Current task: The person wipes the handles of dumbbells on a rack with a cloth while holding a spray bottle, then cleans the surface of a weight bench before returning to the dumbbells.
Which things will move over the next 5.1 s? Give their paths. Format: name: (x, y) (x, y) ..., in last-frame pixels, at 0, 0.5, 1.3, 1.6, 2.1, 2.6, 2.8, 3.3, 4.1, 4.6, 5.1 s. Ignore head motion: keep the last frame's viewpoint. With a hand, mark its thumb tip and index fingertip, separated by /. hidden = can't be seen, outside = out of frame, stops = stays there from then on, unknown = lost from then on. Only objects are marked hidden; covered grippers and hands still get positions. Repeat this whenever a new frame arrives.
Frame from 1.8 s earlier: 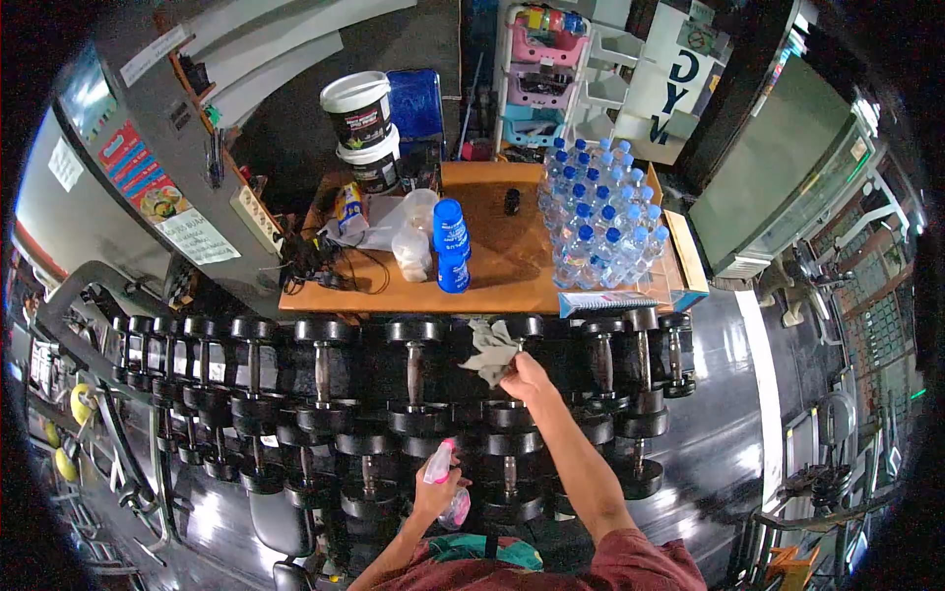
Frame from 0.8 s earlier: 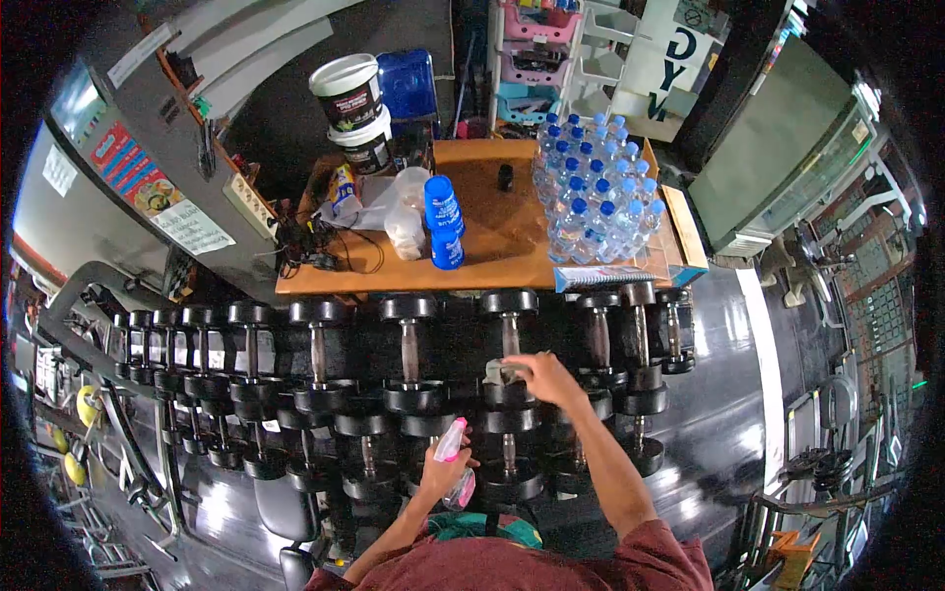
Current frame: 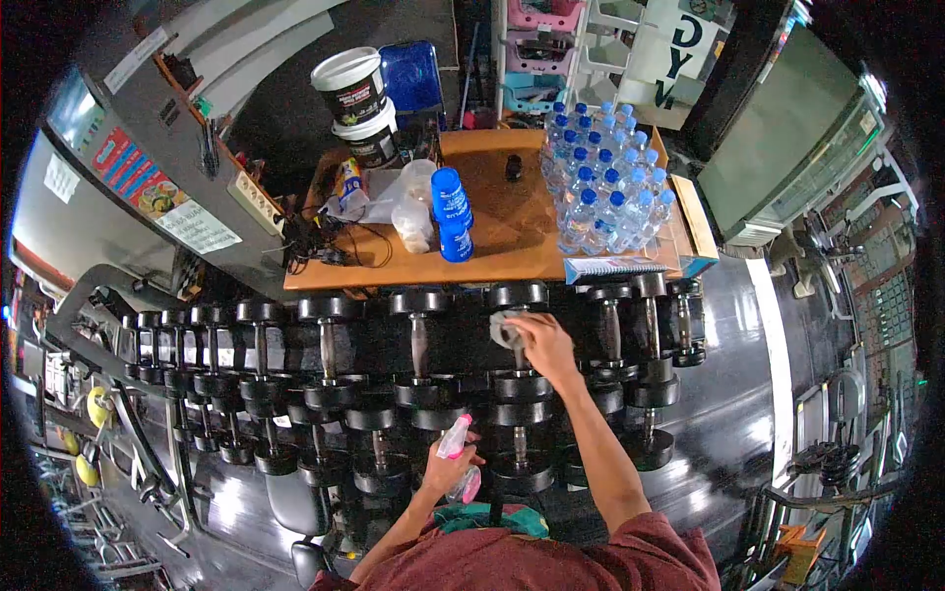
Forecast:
gray cleaning cloth: (506, 328) (496, 353) (486, 377) (547, 360) (537, 364) (520, 385) (547, 375) (516, 382) (537, 384) (527, 402) (535, 418)
pink and white spray bottle: (458, 451) (447, 449) (445, 453) (438, 460) (457, 469) (448, 478) (434, 484) (422, 494) (441, 492) stops
left hand: (473, 446)/(471, 431) (463, 447)/(463, 434) (462, 451)/(462, 441) (457, 458)/(458, 448) (475, 468)/(477, 456) (469, 478)/(470, 464) (455, 482)/(457, 468) (441, 492)/(443, 477) (459, 493)/(462, 475) (464, 497)/(466, 485) (460, 499)/(463, 472)
right hand: (523, 331)/(513, 323) (511, 349)/(499, 339) (506, 375)/(492, 362) (562, 358)/(562, 350) (539, 364)/(544, 359) (537, 401)/(531, 385) (553, 388)/(562, 370) (519, 398)/(513, 384) (542, 406)/(539, 392) (546, 398)/(539, 396) (546, 411)/(536, 405)

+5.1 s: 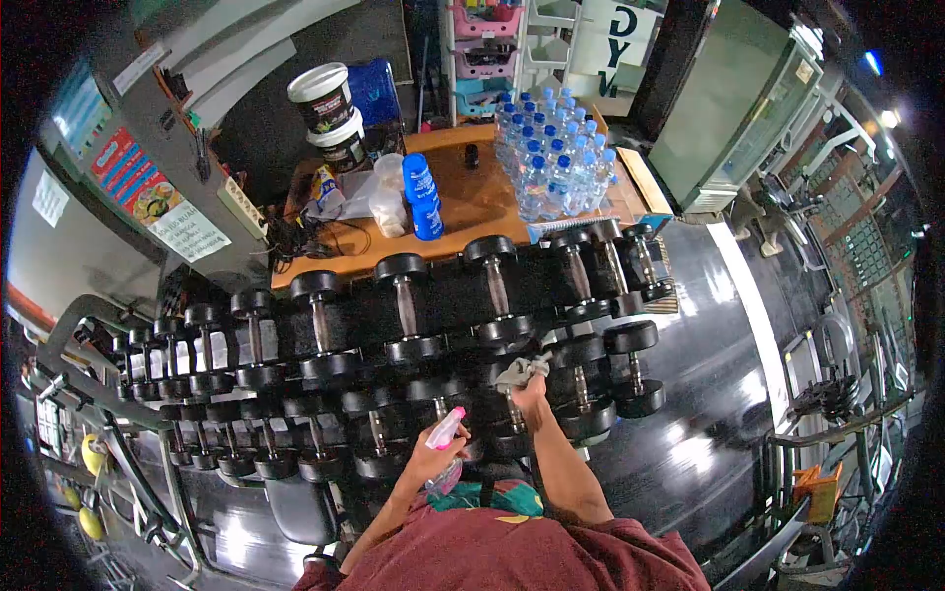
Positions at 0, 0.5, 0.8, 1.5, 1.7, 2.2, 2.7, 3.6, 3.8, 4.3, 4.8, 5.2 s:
gray cleaning cloth: (523, 371) (485, 350) (548, 355) (550, 457) (567, 454) (521, 367) (485, 374) hidden hidden hidden (482, 361) (524, 379)
pink and white spray bottle: (444, 440) (448, 439) (432, 443) (456, 438) (475, 422) (488, 416) (472, 437) (475, 447) (471, 451) (476, 450) (481, 446) (464, 450)
left hand: (463, 442)/(462, 415) (466, 438)/(467, 429) (453, 441)/(453, 431) (474, 432)/(472, 429) (489, 416)/(488, 414) (501, 410)/(499, 408) (487, 431)/(484, 431) (490, 443)/(487, 440) (486, 447)/(483, 443) (489, 446)/(486, 444) (495, 442)/(491, 440) (478, 447)/(475, 445)
right hand: (532, 362)/(522, 358) (503, 348)/(499, 343) (560, 353)/(550, 342) (565, 453)/(554, 445) (584, 449)/(571, 441) (530, 382)/(528, 374) (504, 382)/(491, 373) (523, 345)/(532, 338) (525, 346)/(531, 339) (507, 339)/(510, 330) (508, 363)/(502, 353) (537, 389)/(529, 380)

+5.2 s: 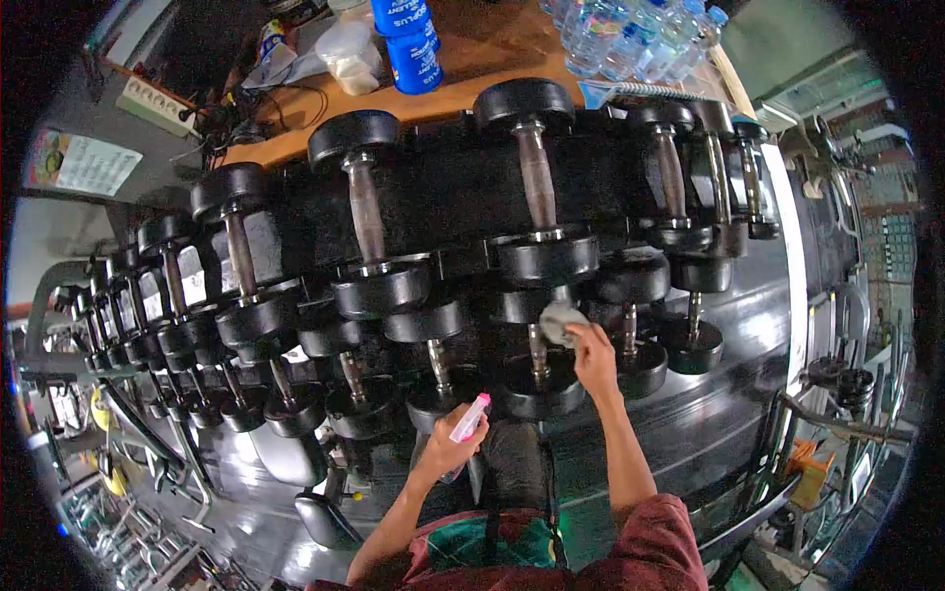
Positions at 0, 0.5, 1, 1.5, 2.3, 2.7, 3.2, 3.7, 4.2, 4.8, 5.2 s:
gray cleaning cloth: (561, 321) (549, 328) (482, 353) (519, 341) (534, 329) (593, 366) (572, 523) (599, 575) (658, 512) (719, 444) (690, 424)
pink and white spray bottle: (465, 428) (457, 439) (462, 440) (459, 445) (473, 463) (468, 489) (428, 571) (420, 581) (469, 565) (544, 559) (543, 506)
left hand: (486, 425)/(482, 420) (477, 438)/(473, 434) (483, 443)/(479, 434) (480, 446)/(476, 439) (495, 455)/(490, 450) (491, 487)/(487, 479) (452, 576)/(449, 565) (447, 590)/(437, 570) (493, 568)/(487, 550) (567, 545)/(553, 541) (563, 491)/(555, 490)
right hand: (577, 338)/(569, 325) (563, 313)/(559, 308) (503, 338)/(499, 331) (549, 330)/(546, 327) (532, 353)/(523, 333) (603, 372)/(602, 355) (590, 531)/(584, 514) (612, 590)/(630, 564) (671, 531)/(686, 496) (734, 455)/(733, 420) (708, 434)/(706, 409)

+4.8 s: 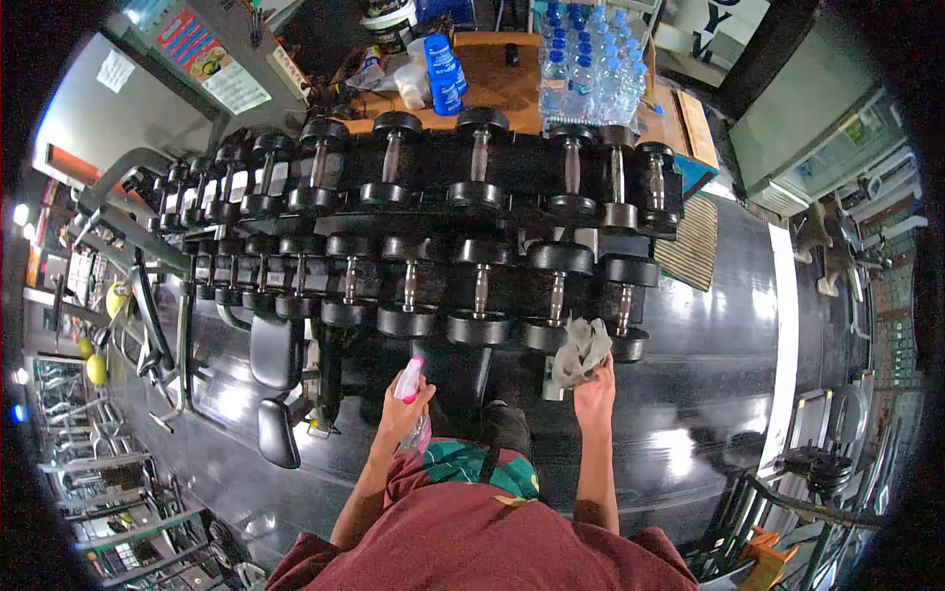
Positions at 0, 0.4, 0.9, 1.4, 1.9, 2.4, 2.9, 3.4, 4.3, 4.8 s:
gray cleaning cloth: (582, 352) (570, 349) (533, 344) (515, 333) (476, 280) (450, 280) (456, 308) (489, 311) (460, 308) (500, 306)
pink and white spray bottle: (412, 393) (431, 363) (447, 328) (447, 315) (441, 356) (452, 368) stops
left hand: (432, 387)/(424, 381) (449, 356)/(444, 353) (456, 322)/(454, 319) (455, 313)/(455, 307) (454, 355)/(453, 352) (464, 367)/(462, 364) stops
right hand: (596, 365)/(600, 338) (585, 362)/(588, 343) (546, 353)/(551, 335) (529, 333)/(532, 323) (480, 289)/(476, 277) (464, 283)/(461, 272) (462, 310)/(457, 302) (491, 311)/(495, 306) (459, 309)/(454, 303) (508, 303)/(509, 298)

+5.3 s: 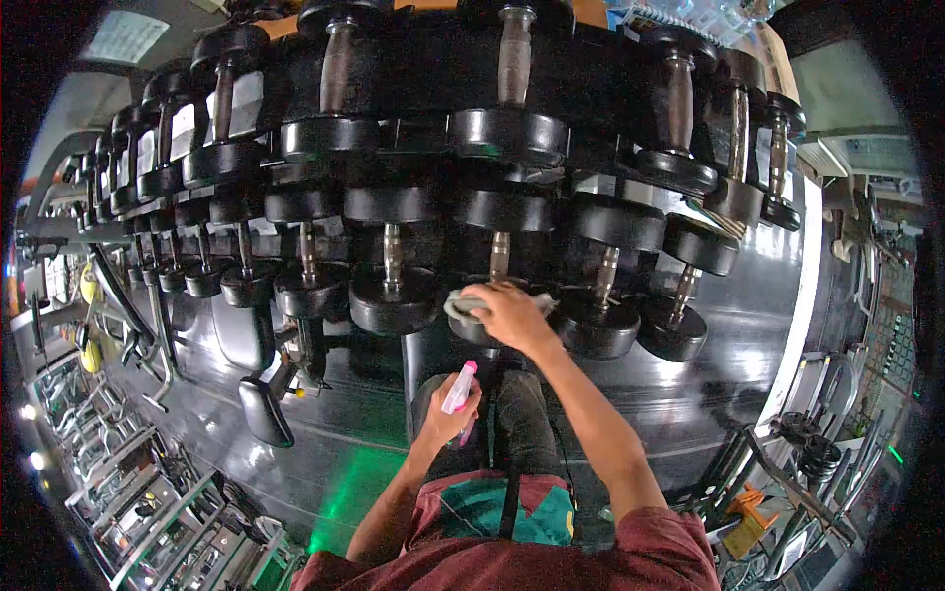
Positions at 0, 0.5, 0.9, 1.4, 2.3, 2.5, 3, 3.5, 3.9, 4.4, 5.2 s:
gray cleaning cloth: (472, 307) (469, 310) (535, 325) (469, 313) (510, 330) (486, 314) (471, 318) (496, 320) (475, 309) (533, 337) (504, 361)
pink and white spray bottle: (461, 397) (458, 401) (466, 410) (440, 422) (447, 429) (445, 437) (434, 445) (430, 445) (413, 439) (408, 438) (428, 472)
left hand: (479, 394)/(475, 387) (477, 399)/(473, 390) (483, 408)/(479, 396) (457, 414)/(451, 403) (464, 424)/(456, 412) (461, 430)/(454, 422) (450, 436)/(442, 428) (447, 442)/(441, 431) (429, 436)/(427, 429) (424, 439)/(422, 429) (442, 466)/(437, 460)
right hand: (476, 308)/(470, 287) (479, 321)/(466, 305) (535, 346)/(551, 326) (436, 345)/(433, 334) (508, 346)/(500, 328) (450, 346)/(439, 333) (466, 351)/(450, 340) (472, 333)/(459, 318) (448, 332)/(438, 316) (536, 346)/(552, 333) (516, 367)/(518, 352)

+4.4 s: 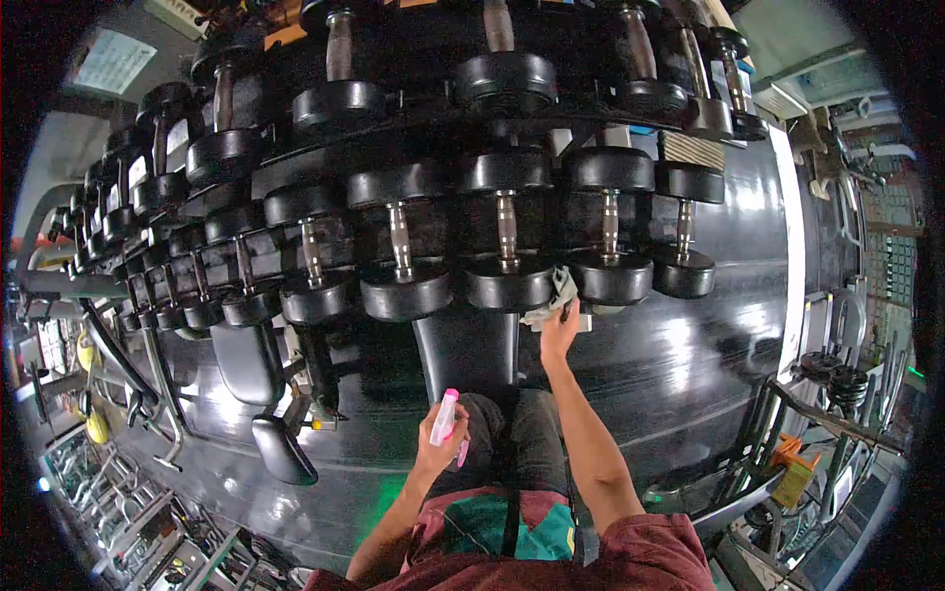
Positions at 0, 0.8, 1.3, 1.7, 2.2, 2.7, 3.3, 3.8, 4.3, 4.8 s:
gray cleaning cloth: (554, 300) (530, 326) (489, 306) (525, 331) (473, 316) (603, 325) (596, 386) (577, 416) (541, 509) (559, 552)
pink and white spray bottle: (447, 424) (473, 463) (465, 471) (455, 462) (433, 457) (445, 463) (471, 464) (472, 513) (449, 571) (450, 587)
left hand: (465, 422)/(461, 411) (487, 454)/(480, 448) (478, 461)/(472, 456) (471, 452)/(464, 446) (448, 448)/(442, 442) (461, 452)/(455, 448) (483, 456)/(478, 453) (479, 506)/(475, 506) (459, 572)/(458, 568) (455, 590)/(453, 585)
right hand: (558, 307)/(570, 292) (544, 329)/(542, 314) (515, 297)/(510, 292) (542, 320)/(532, 321) (495, 311)/(489, 307) (615, 336)/(603, 326) (612, 389)/(598, 380) (595, 418)/(584, 406) (559, 513)/(550, 504) (577, 558)/(572, 546)

